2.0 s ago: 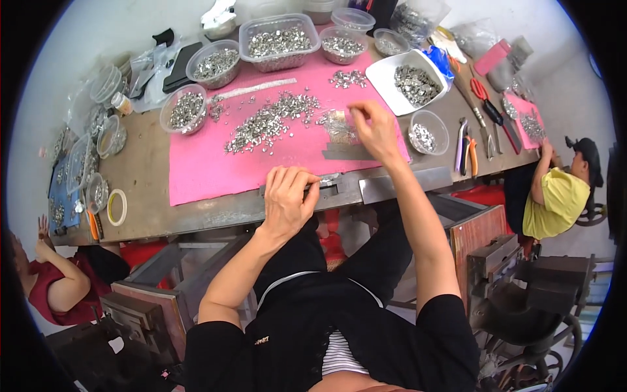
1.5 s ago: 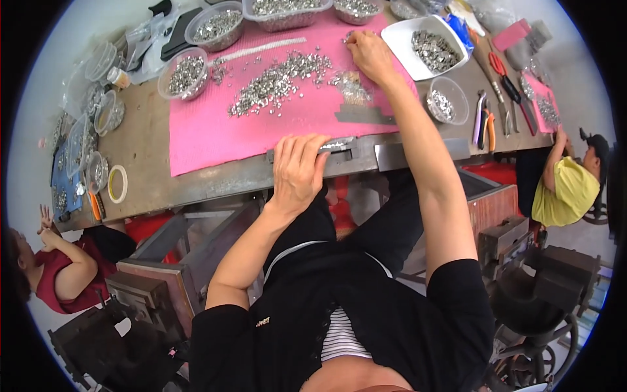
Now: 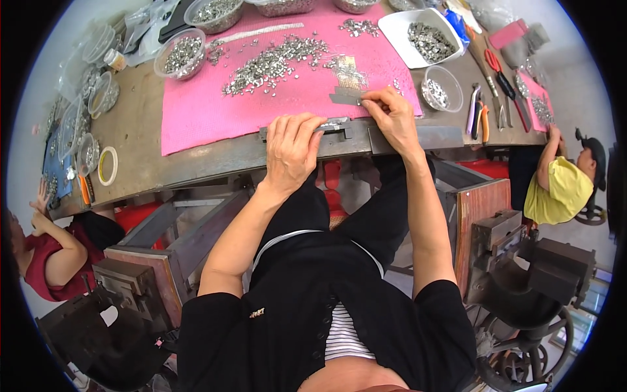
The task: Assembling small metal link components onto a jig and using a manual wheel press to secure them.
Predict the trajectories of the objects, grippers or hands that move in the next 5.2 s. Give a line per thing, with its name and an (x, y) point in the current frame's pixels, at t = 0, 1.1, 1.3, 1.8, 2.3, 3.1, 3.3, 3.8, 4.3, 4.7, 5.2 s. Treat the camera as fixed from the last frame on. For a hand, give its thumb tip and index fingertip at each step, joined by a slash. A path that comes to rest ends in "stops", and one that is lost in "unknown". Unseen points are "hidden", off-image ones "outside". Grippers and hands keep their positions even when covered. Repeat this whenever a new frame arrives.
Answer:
long hinged steel jig: (309, 128) (313, 128) (314, 128) (313, 129) (314, 128) (369, 140) (459, 186) (497, 237) (501, 242) stops
black press handwheel: (522, 348) (522, 348) (522, 348) (522, 348) (522, 348) (522, 348) (522, 348) (522, 348) (522, 348) (547, 335) (539, 342)
left hand: (318, 133)/(320, 118) (320, 132)/(319, 109) (319, 132)/(319, 109) (320, 133)/(319, 111) (319, 133)/(320, 111) (332, 134)/(335, 113) (441, 164)/(452, 147) (507, 221)/(513, 222) (486, 257)/(505, 229) (479, 259)/(504, 230) (482, 264)/(507, 237)
right hand: (365, 101)/(366, 95) (339, 120)/(341, 116) (339, 122)/(340, 116) (341, 121)/(341, 116) (339, 124)/(339, 117) (397, 173)/(411, 148) (461, 226)/(480, 215) (474, 240)/(486, 257) (481, 391)/outside (514, 381)/(509, 383) (523, 391)/(519, 390)

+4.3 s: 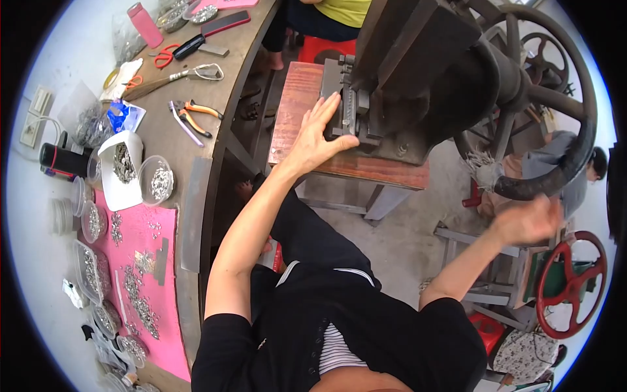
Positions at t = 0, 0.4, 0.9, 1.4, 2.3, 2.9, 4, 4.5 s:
long hinged steel jig: (349, 110) (350, 108) (355, 99) (351, 102) (362, 113) (244, 186) (195, 270) (194, 276)
black press handwheel: (524, 101) (519, 99) (525, 96) (525, 102) (529, 103) (517, 127) stops
left hand: (357, 143)/(336, 95) (360, 147)/(338, 95) (371, 140)/(352, 89) (370, 138)/(349, 90) (351, 123)/(350, 92) (228, 221)/(213, 213) (191, 311)/(177, 312) (199, 336)/(199, 326)
right hand: (544, 196)/(555, 201) (561, 138)/(560, 142) (583, 126)/(577, 129) (577, 77)/(577, 89) unknown

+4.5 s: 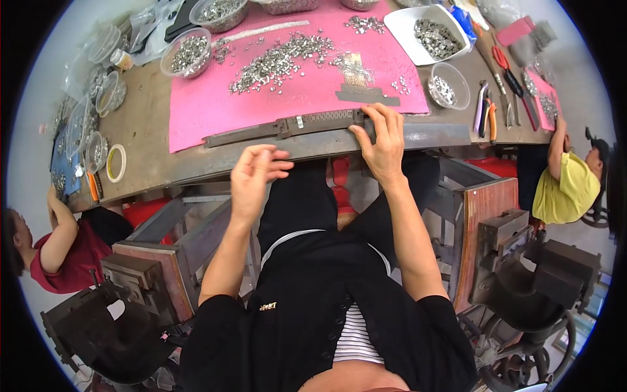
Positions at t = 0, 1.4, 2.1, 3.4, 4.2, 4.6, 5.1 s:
linked metal watchband segment: (326, 120) (321, 134) (327, 131) hidden hidden hidden hidden
left hand: (264, 150)/(274, 147) (314, 127)/(313, 121) (316, 126)/(322, 120) (377, 94)/(379, 88) (375, 97)/(375, 93) (374, 101)/(372, 98) (335, 120)/(334, 113)
right hand: (353, 127)/(365, 106) (327, 146)/(334, 122) (324, 148)/(330, 117) (400, 96)/(405, 93) (404, 100)/(407, 98) (405, 98)/(407, 96) (351, 120)/(353, 114)

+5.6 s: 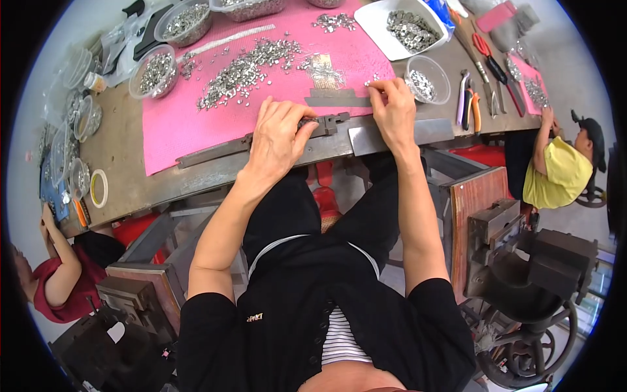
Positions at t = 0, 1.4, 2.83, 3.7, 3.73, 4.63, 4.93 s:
left hand: (312, 124)/(310, 117) (252, 105)/(249, 100) (245, 120)/(241, 118) (277, 133)/(273, 129) (276, 133)/(273, 129) stops
right hand: (371, 89)/(372, 85) (276, 86)/(271, 82) (276, 88)/(274, 84) (277, 94)/(279, 89) (280, 101)/(282, 95) (291, 134)/(288, 127) (292, 132)/(289, 127)

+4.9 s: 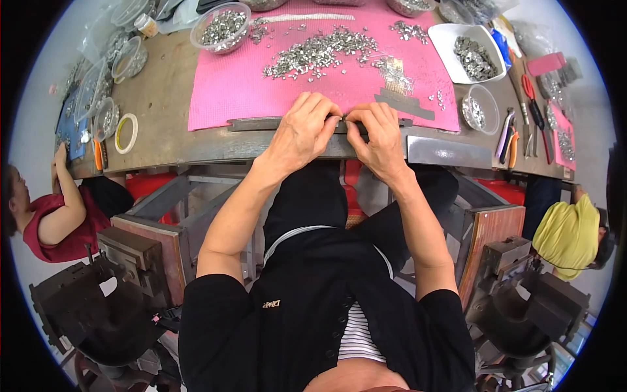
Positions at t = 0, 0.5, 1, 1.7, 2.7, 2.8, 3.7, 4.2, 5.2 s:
left hand: (332, 118)/(334, 113) (336, 122)/(337, 115) (342, 123)/(341, 116) (344, 123)/(344, 116) (307, 83)/(305, 77) (307, 82)/(305, 76) (351, 118)/(351, 113) (354, 125)/(354, 118) (345, 123)/(346, 118)
right hand: (352, 124)/(352, 118) (356, 124)/(356, 117) (362, 119)/(361, 112) (333, 76)/(335, 72) (337, 81)/(336, 77) (328, 75)/(329, 71) (373, 122)/(375, 115) (372, 115)/(372, 109) (373, 87)/(376, 85)

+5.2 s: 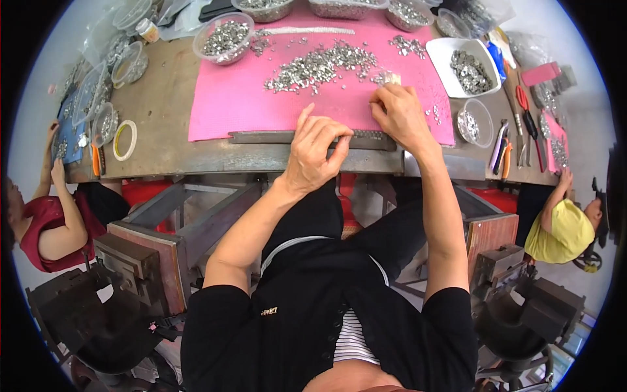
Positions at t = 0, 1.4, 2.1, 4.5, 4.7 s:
right hand: (372, 101)/(375, 99) (472, 113)/(472, 108) (463, 119)/(465, 116) (427, 135)/(425, 129) (425, 133)/(425, 128)

